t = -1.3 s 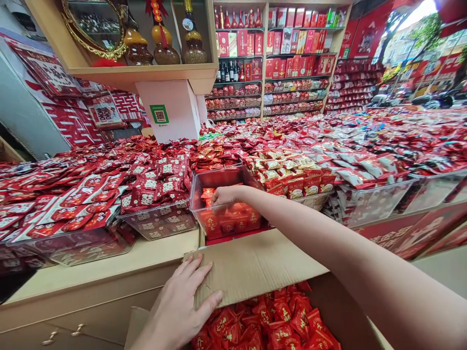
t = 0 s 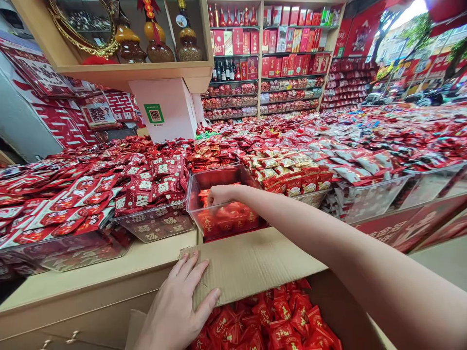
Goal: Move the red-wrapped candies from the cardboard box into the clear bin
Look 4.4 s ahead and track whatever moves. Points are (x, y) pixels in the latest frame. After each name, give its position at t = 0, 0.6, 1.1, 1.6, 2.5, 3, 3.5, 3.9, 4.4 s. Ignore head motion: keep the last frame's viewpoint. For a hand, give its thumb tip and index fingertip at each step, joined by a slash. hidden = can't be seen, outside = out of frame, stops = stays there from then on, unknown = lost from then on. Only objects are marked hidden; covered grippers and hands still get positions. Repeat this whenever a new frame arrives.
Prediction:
red-wrapped candy with gold print: hidden hidden hidden hidden hidden hidden (261, 321) (261, 344) hidden
left hand: (211, 292)/(208, 261) (212, 291)/(207, 261) (213, 291)/(208, 261) (212, 292)/(208, 261) (214, 290)/(208, 262) (218, 291)/(210, 259) (235, 340)/(238, 311) outside/(262, 335) outside/(243, 348)
right hand: (211, 221)/(212, 214) (218, 222)/(216, 213) (224, 225)/(229, 220) (226, 218)/(232, 215) outside outside (279, 331)/(284, 336) outside (294, 312)/(293, 308)

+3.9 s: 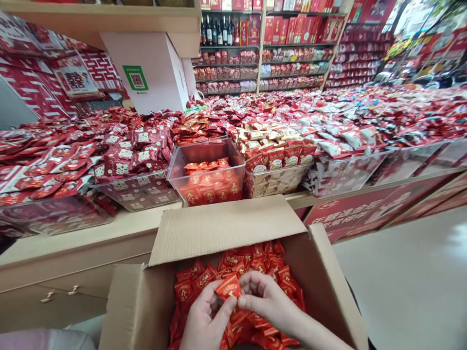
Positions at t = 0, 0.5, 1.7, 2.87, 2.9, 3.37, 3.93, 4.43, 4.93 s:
red-wrapped candy with gold print: hidden (257, 269) (231, 278) (199, 167) stops
left hand: (235, 297)/(231, 284) (218, 309)/(219, 295) (200, 280)/(204, 258) (191, 171)/(198, 169) (191, 171)/(198, 169) (199, 173)/(201, 170) (196, 173)/(196, 174) (196, 178)/(196, 178) (200, 183)/(197, 179)
right hand: (239, 307)/(239, 294) (264, 268)/(264, 266) (243, 257)/(238, 262) (208, 177)/(205, 177) (208, 177)/(205, 177) (206, 174)/(204, 174) (213, 182)/(206, 176) (211, 182)/(206, 178) (214, 179)/(208, 178)

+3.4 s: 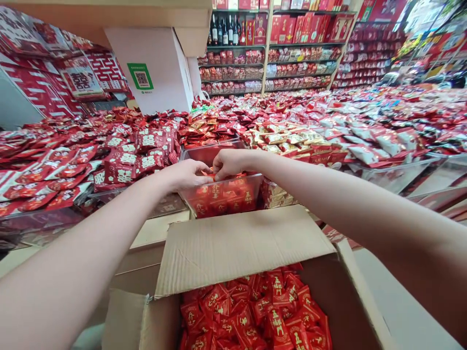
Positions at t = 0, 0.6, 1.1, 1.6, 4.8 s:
left hand: (212, 180)/(213, 175) (208, 180)/(207, 181) (207, 185)/(208, 185) (213, 191)/(209, 186) (215, 192)/(211, 191)
right hand: (219, 181)/(216, 181) (226, 190)/(217, 182) (223, 188)/(217, 184) (226, 185)/(219, 184) (215, 185)/(219, 185)

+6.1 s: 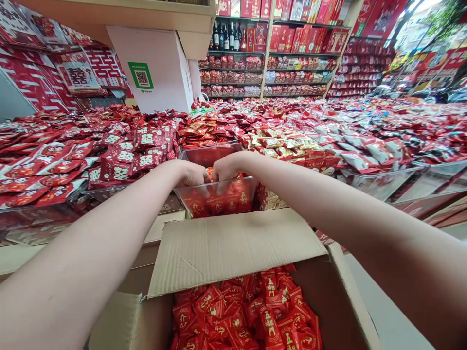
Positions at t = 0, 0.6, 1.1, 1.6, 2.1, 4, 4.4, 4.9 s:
red-wrapped candy with gold print: hidden hidden hidden hidden hidden hidden (241, 327) (253, 321)
left hand: (206, 197)/(210, 195) (209, 195)/(207, 195) (214, 193)/(209, 194) (217, 192)/(210, 194) (216, 191)/(211, 193) (218, 339)/(229, 328) (248, 343)/(242, 313) (260, 349)/(250, 306)
right hand: (219, 199)/(218, 192) (217, 196)/(216, 195) (214, 198)/(215, 197) (220, 190)/(217, 188) (228, 189)/(223, 180) (247, 272)/(239, 269) (243, 326)/(245, 326) (266, 306)/(264, 316)

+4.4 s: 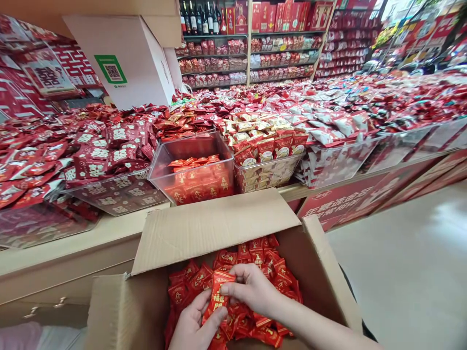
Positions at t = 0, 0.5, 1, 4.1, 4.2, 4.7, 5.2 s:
red-wrapped candy with gold print: (220, 294) (226, 286) (207, 144) hidden hidden hidden hidden
right hand: (218, 291)/(223, 292) (235, 271)/(236, 280) (223, 144)/(218, 143) (206, 186)/(214, 177) (209, 188)/(217, 178) (197, 165)/(201, 160) (235, 267)/(232, 260)

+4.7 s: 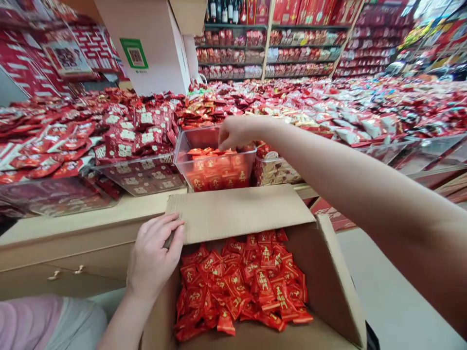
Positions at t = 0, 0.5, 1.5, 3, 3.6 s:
red-wrapped candy with gold print: hidden hidden hidden (227, 128) (218, 151)
left hand: (183, 232)/(185, 225) (185, 233)/(187, 225) (187, 232)/(188, 225) (208, 149)/(209, 146) (217, 155)/(219, 160)
right hand: (221, 153)/(224, 150) (245, 256)/(241, 249) (256, 254)/(251, 255) (234, 126)/(229, 123) (235, 153)/(231, 157)

